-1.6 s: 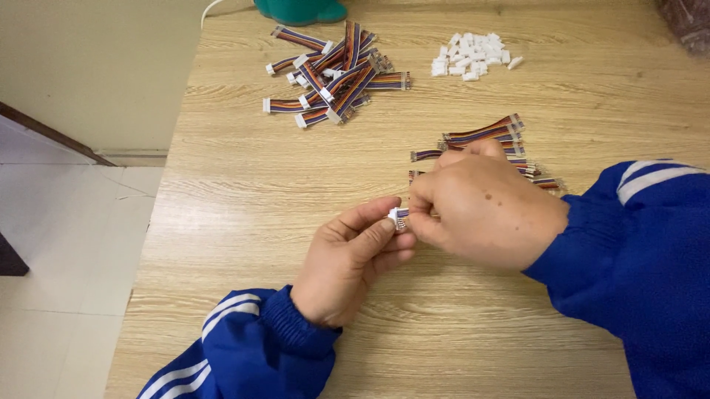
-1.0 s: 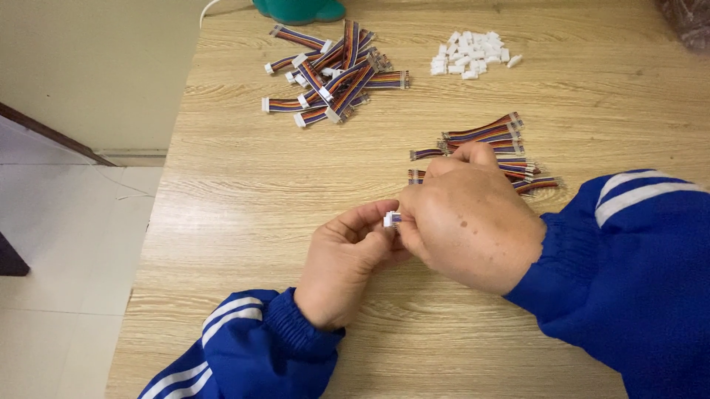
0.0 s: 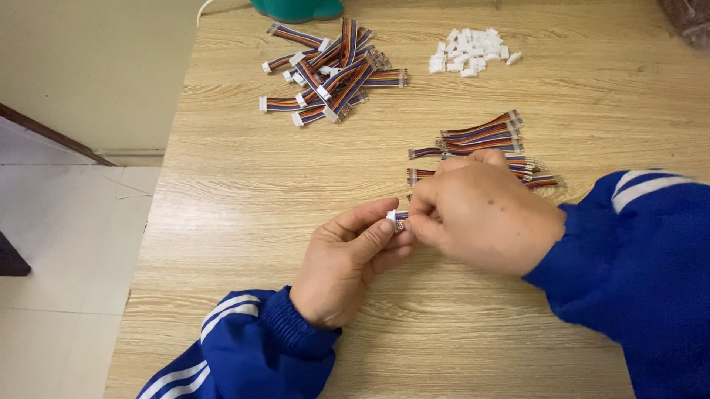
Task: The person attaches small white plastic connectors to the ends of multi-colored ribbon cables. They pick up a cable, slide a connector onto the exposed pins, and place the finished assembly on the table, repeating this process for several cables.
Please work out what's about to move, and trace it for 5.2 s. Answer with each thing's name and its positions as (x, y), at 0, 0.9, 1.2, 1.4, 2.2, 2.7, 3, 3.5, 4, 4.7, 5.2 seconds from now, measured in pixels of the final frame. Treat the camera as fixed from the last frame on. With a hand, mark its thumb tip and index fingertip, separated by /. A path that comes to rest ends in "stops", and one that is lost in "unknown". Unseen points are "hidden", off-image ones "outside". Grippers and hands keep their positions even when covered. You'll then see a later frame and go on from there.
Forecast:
small white plastic connector: (392, 217) (389, 213) (390, 218) (389, 220) (393, 218) (398, 218) (399, 197) (451, 181) (470, 147) (464, 156) (459, 154)
multi-colored ribbon cable: (403, 218) (400, 216) (400, 220) (400, 221) (404, 220) (408, 220) (409, 199) (465, 183) (489, 149) (481, 153) (476, 150)
left hand: (390, 228)/(394, 206) (389, 225)/(394, 203) (393, 230)/(396, 208) (396, 232)/(398, 208) (395, 232)/(397, 206) (397, 230)/(401, 206) (402, 208)/(405, 191) (452, 193)/(455, 170) (467, 159)/(474, 137) (468, 167)/(474, 145) (460, 167)/(466, 137)
right hand: (415, 222)/(427, 236) (408, 216)/(424, 230) (410, 219)/(424, 233) (408, 221)/(423, 237) (413, 223)/(423, 230) (414, 221)/(426, 228) (417, 206)/(427, 213) (468, 194)/(481, 203) (497, 153)/(514, 168) (491, 163)/(503, 176) (486, 159)/(505, 172)

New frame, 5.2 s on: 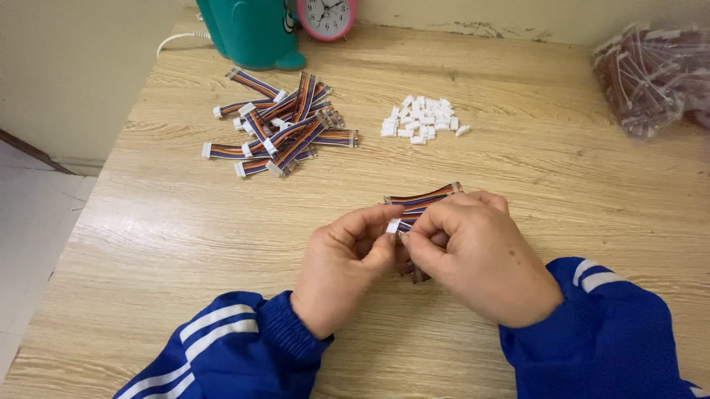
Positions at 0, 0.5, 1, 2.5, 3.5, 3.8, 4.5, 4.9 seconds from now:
small white plastic connector: (393, 226) (393, 224) (397, 227) (389, 228) (398, 242) (402, 238) (405, 237) (403, 232)
multi-colored ribbon cable: (405, 228) (406, 226) (411, 230) (406, 234) (424, 256) (425, 251) (421, 246) (418, 241)
left hand: (393, 240)/(401, 211) (396, 238)/(402, 211) (396, 240)/(402, 215) (398, 236)/(401, 220) (405, 250)/(412, 235) (395, 243)/(415, 221) (396, 242)/(402, 235) (396, 239)/(399, 232)
right hand: (414, 238)/(430, 255) (414, 233)/(430, 256) (416, 232)/(437, 252) (401, 252)/(416, 241) (408, 263)/(421, 276) (410, 253)/(423, 269) (408, 252)/(419, 265) (407, 250)/(416, 260)

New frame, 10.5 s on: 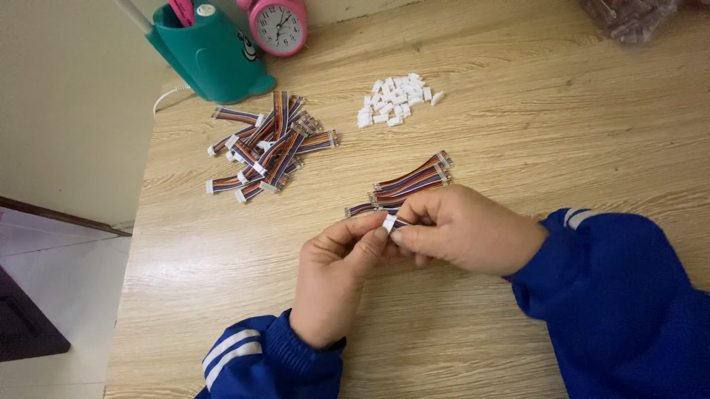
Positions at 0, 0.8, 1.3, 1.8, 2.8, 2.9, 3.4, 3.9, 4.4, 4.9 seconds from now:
multi-colored ribbon cable: (404, 226) (405, 231) (406, 231) (405, 228) (408, 227) (410, 227) (411, 229) (408, 225) (410, 225) (405, 263)
left hand: (383, 234)/(387, 222) (385, 233)/(393, 224) (389, 234)/(393, 227) (384, 228)/(389, 223) (382, 221)/(387, 219) (383, 221)/(389, 219) (387, 223)/(391, 222) (382, 220)/(387, 216) (393, 222)/(393, 217) (401, 214)/(394, 189)
right hand: (394, 238)/(404, 248) (398, 242)/(406, 247) (396, 240)/(405, 248) (397, 243)/(400, 246) (398, 244)/(408, 250) (400, 244)/(412, 250) (408, 242)/(417, 248) (403, 240)/(407, 242) (405, 238)/(412, 245) (388, 222)/(385, 222)

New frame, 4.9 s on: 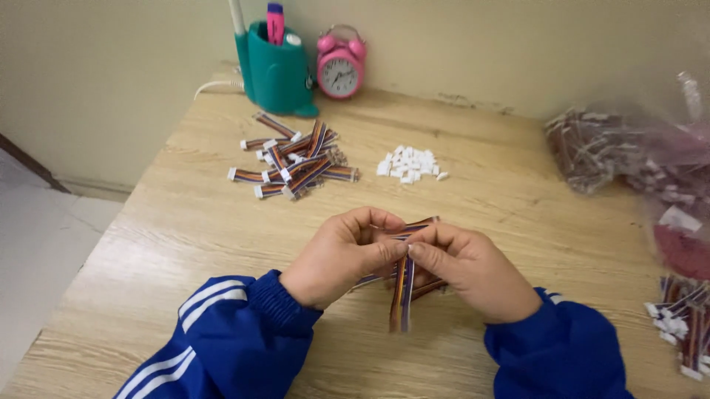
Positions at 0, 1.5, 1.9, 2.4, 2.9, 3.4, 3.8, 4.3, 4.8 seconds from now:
small white plastic connector: (406, 246) (407, 258) stops
multi-colored ribbon cable: (402, 289) (450, 298) (447, 308) stops
left hand: (411, 250)/(406, 230) (407, 264)/(406, 261) (407, 265)/(410, 266) (407, 261)/(409, 263) (407, 254)/(410, 254) (410, 260)/(410, 260) stops
right hand: (403, 251)/(395, 252) (428, 277)/(425, 277) (423, 278)/(418, 288) (419, 279)/(419, 288) (420, 270)/(416, 277) (421, 273)/(419, 279) (419, 273)/(419, 280) (422, 272)/(419, 274) (418, 272)/(418, 275)

